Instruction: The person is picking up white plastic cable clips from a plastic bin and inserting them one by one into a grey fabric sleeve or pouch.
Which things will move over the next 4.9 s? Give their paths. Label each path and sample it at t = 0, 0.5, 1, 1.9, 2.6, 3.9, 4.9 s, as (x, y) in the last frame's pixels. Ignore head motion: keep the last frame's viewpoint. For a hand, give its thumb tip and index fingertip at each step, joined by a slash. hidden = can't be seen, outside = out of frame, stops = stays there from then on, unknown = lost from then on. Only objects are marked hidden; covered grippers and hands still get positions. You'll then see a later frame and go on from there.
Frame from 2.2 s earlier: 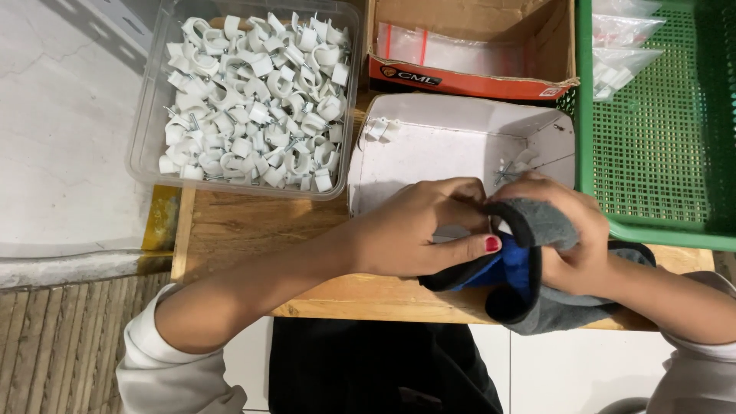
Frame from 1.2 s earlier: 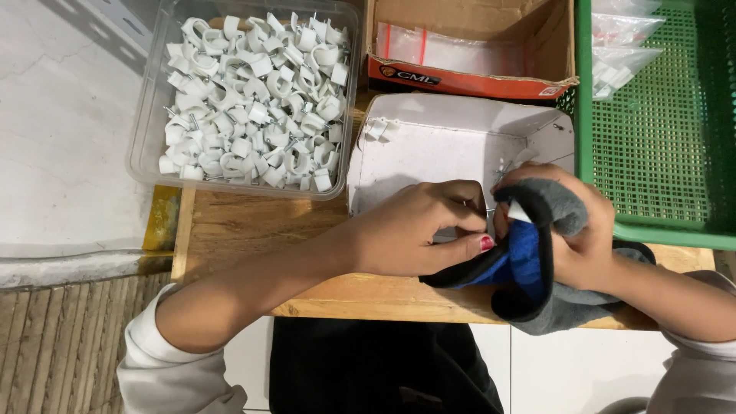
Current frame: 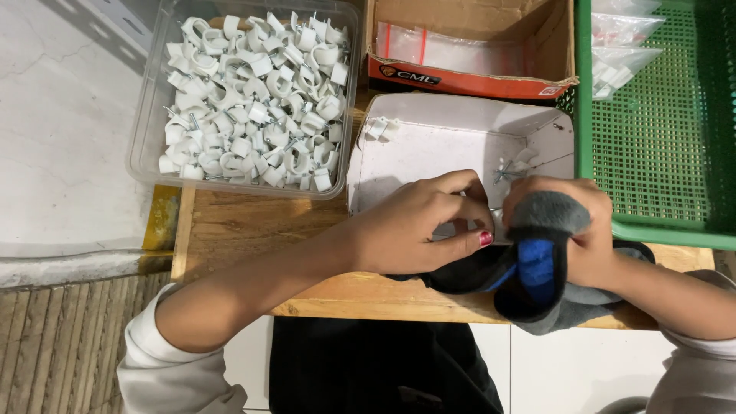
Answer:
grey and blue cloth with black trim: (543, 260) (533, 260) (536, 252) (520, 256) (537, 240) (519, 243) (512, 256)
white plastic cable clip: hidden (519, 226) (522, 211) (488, 219) (451, 165) (483, 172) hidden
left hand: (486, 240)/(494, 239) (489, 233)/(486, 232) (493, 230)/(490, 233) (477, 215)/(491, 189) (471, 179)/(459, 163) (488, 199)/(464, 168) (480, 208)/(469, 197)
right hand: (516, 219)/(515, 230) (503, 224)/(497, 218) (512, 207)/(499, 205) (509, 202)/(494, 134) (552, 175)/(524, 130) (494, 183)/(495, 161) (507, 204)/(521, 222)

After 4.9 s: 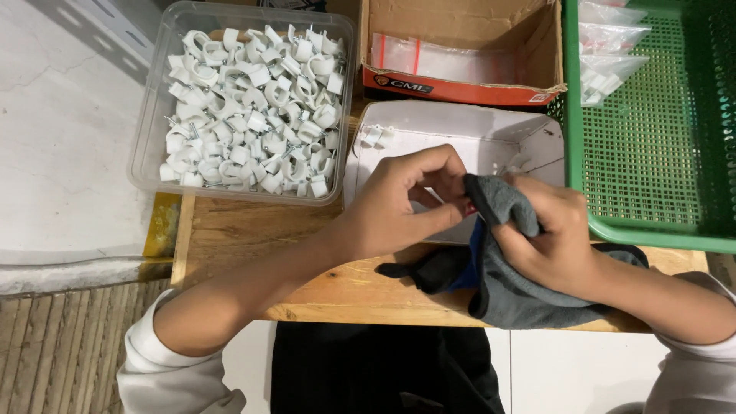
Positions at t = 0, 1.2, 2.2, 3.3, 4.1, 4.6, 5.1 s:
grey and blue cloth with black trim: (504, 258) (509, 255) (513, 256) (513, 252) (519, 264) (522, 252) (541, 235)
white plastic cable clip: hidden (485, 213) (499, 218) (500, 211) (519, 234) (524, 208) (560, 196)
left hand: (471, 211)/(460, 200) (465, 188)/(462, 198) (468, 193)/(475, 207) (468, 194)/(479, 201) (467, 197)/(480, 212) (433, 156)/(467, 202) (345, 121)/(395, 98)
right hand: (498, 207)/(512, 224) (488, 200)/(496, 218) (496, 200)/(503, 225) (502, 201)/(501, 222) (497, 214)/(508, 239) (522, 189)/(524, 210) (557, 181)/(543, 193)

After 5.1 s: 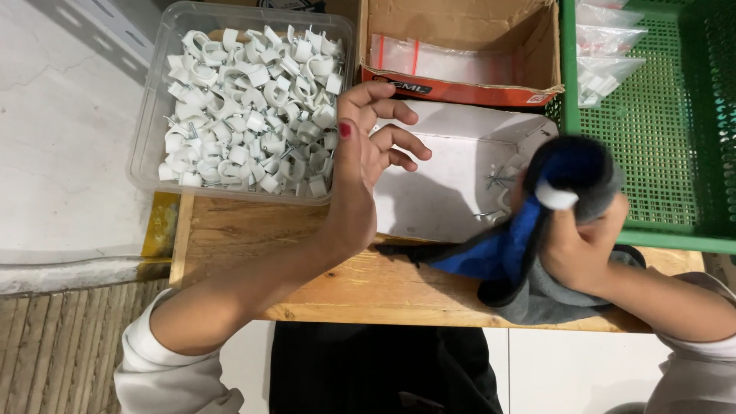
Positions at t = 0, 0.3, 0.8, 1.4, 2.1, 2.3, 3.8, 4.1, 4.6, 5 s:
grey and blue cloth with black trim: (538, 236) (526, 248) (517, 255) (522, 250) (521, 250) (522, 248) (515, 235) (536, 240) (540, 240) (553, 238)
white plastic cable clip: (557, 198) (536, 209) (521, 216) (526, 209) (523, 210) (527, 205) (480, 198) (452, 166) (431, 160) (416, 156)
left hand: (343, 123)/(392, 100) (348, 123)/(399, 104) (361, 124)/(408, 112) (368, 123)/(412, 118) (372, 123)/(416, 121) (373, 124)/(417, 121) (475, 212)/(476, 202) (450, 180)/(446, 174) (363, 156)/(375, 146) (457, 147)/(440, 124)
right hand: (554, 183)/(540, 194) (527, 185)/(515, 206) (514, 194)/(504, 212) (519, 190)/(502, 213) (519, 196)/(500, 210) (519, 185)/(504, 216) (506, 164)/(500, 175) (540, 174)/(516, 138) (534, 167)/(507, 150) (589, 189)/(512, 155)

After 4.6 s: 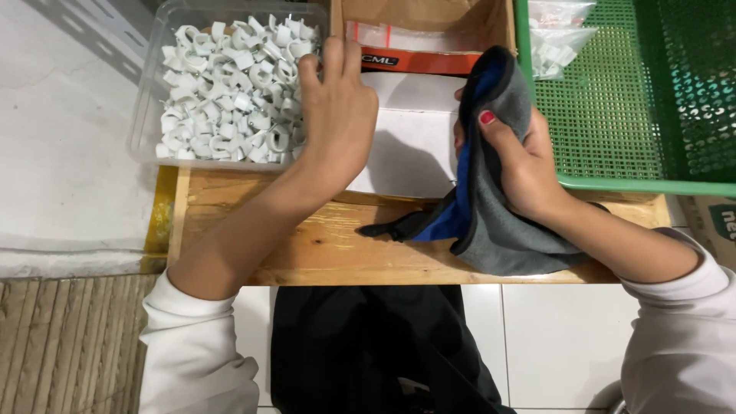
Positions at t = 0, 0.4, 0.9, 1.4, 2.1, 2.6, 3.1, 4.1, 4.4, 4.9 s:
grey and blue cloth with black trim: (495, 182) (501, 172) (514, 185) (510, 167) (520, 161) (508, 146) (516, 145) (496, 207) (498, 205) (555, 226)
white plastic cable clip: (397, 121) (384, 120) (370, 119) stops
left hand: (340, 129)/(351, 119) (420, 108)/(403, 88) (489, 182)/(469, 210) (491, 157)/(467, 168) (474, 201)/(452, 174) (481, 160)/(455, 172) (498, 166)/(509, 165) (426, 165)/(448, 197) (453, 133)/(506, 170) (467, 147)/(497, 132)
right hand: (482, 112)/(460, 103) (523, 120)/(462, 103) (525, 133)/(449, 121) (536, 128)/(446, 153) (549, 130)/(489, 150) (541, 153)/(460, 153) (552, 107)/(515, 151) (463, 187)/(450, 214) (473, 166)/(462, 217) unknown

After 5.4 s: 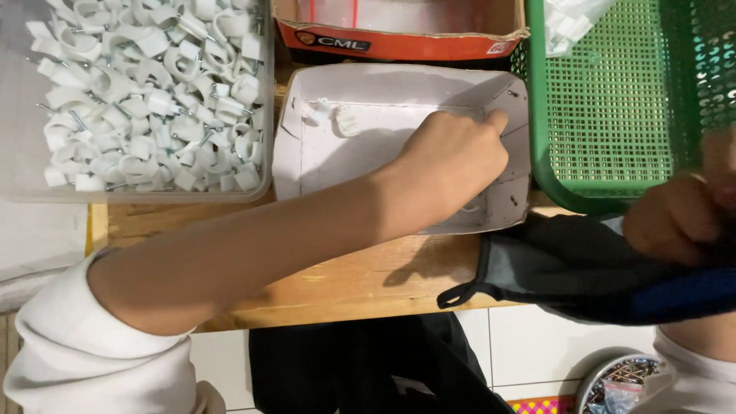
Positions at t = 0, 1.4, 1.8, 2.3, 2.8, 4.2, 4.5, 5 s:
grey and blue cloth with black trim: (615, 274) (612, 270) (617, 272) (631, 261) (489, 203) (459, 221) (462, 236) (464, 246)
white plastic cable clip: (469, 205) (500, 179) (506, 150) (518, 87) (451, 142) (406, 111) (414, 129) hidden
left hand: (445, 159)/(461, 171) (485, 183)/(476, 200) (473, 174)/(472, 183) (488, 101)/(493, 104) (430, 161)/(441, 155) (411, 135)/(407, 90) (428, 150)/(427, 98) (428, 178)/(463, 107)
right hand: outside/(729, 205) (711, 184)/(705, 202) (707, 188)/(700, 205) (734, 159)/(714, 162) (524, 117)/(507, 107) (468, 136)/(426, 107) (444, 153)/(419, 126) (454, 154)/(439, 171)

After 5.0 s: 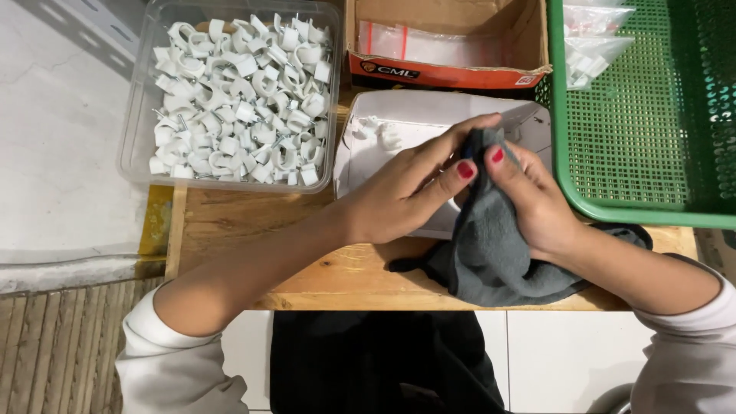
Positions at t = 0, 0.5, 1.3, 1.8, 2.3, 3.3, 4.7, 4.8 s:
left hand: (468, 169)/(496, 120) (470, 165)/(497, 138) (498, 181)/(523, 100) (475, 179)/(518, 132) (485, 175)/(500, 128) (469, 187)/(502, 133) (474, 143)/(494, 98) (472, 138)/(488, 82)
right hand: (487, 157)/(472, 173) (489, 160)/(473, 163) (494, 148)/(471, 153) (486, 160)/(478, 171) (490, 155)/(484, 157) (486, 162)/(491, 171) (489, 150)/(480, 156) (490, 146)/(481, 162)

